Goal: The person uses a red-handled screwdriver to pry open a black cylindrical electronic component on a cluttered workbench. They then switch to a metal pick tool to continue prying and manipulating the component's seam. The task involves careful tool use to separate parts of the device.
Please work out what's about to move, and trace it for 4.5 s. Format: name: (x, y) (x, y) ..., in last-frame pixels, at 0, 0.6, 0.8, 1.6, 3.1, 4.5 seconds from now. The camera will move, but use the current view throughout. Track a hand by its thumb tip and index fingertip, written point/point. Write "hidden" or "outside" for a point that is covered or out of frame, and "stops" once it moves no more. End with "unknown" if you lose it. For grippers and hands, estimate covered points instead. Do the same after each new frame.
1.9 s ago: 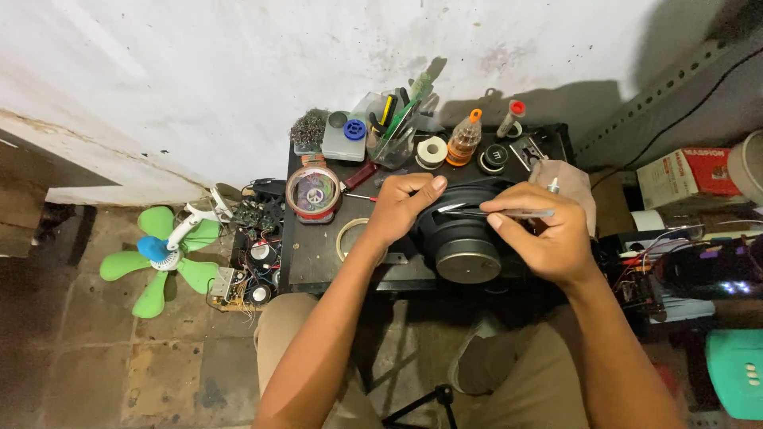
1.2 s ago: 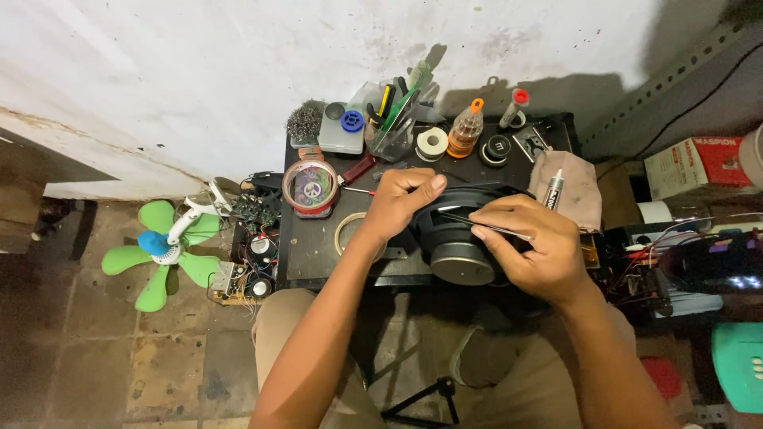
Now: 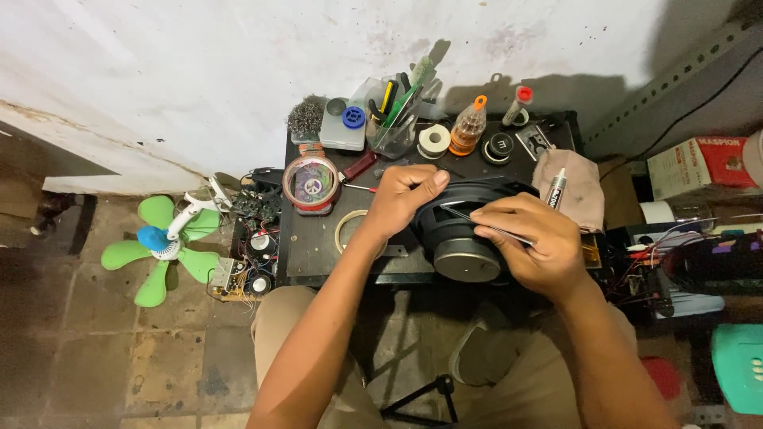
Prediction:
black speaker driver with metal magnet: (467, 228) (469, 226) (473, 222) (473, 217) (483, 209) (482, 209)
thin metal pick tool: (491, 228) (489, 230) (481, 239) (466, 251) (472, 270) (481, 262)
left hand: (446, 171)/(424, 210) (446, 170)/(426, 211) (446, 169)/(426, 209) (448, 169)/(433, 210) (447, 177)/(447, 206) (449, 176)/(450, 203)
right hand: (479, 222)/(473, 221) (475, 226)/(470, 221) (471, 235)/(464, 230) (453, 241)/(454, 231) (456, 247)/(453, 238) (462, 241)/(460, 235)

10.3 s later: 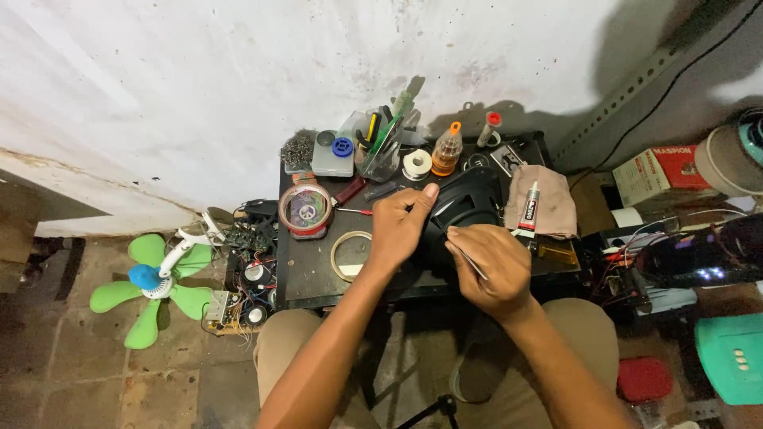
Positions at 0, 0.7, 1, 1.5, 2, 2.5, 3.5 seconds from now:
left hand: (431, 190)/(433, 216) (433, 190)/(435, 215) (432, 190)/(435, 215) (431, 190)/(433, 218) (431, 187)/(430, 221) (433, 190)/(433, 219) (435, 188)/(409, 221)

